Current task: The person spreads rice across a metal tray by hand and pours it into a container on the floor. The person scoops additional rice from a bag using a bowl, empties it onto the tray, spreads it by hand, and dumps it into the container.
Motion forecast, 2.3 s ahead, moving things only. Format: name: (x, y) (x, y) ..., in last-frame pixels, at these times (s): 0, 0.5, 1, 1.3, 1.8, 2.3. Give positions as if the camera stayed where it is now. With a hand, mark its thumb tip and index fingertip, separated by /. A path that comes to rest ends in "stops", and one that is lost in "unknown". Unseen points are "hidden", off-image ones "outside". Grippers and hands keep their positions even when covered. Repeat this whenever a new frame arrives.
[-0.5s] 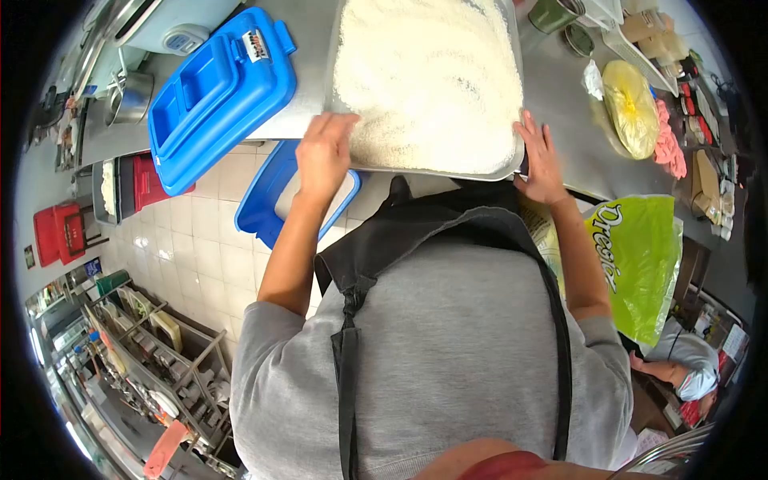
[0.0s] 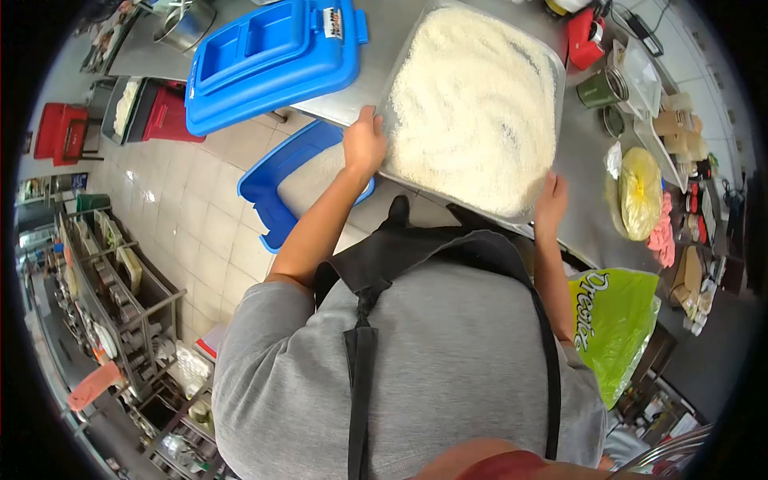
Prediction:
rectangular metal tray: (472, 110) (336, 116) (227, 250) (283, 244) (302, 210) (290, 223)
left hand: (377, 117)/(372, 111) (241, 193)/(241, 187) (226, 352)/(224, 347) (275, 331)/(275, 330) (255, 253)/(260, 257) (243, 270)/(250, 267)
right hand: (550, 176)/(546, 180) (474, 126)/(474, 126) (300, 214)/(308, 207) (347, 222)/(354, 217) (355, 176)/(355, 181) (347, 187)/(348, 190)

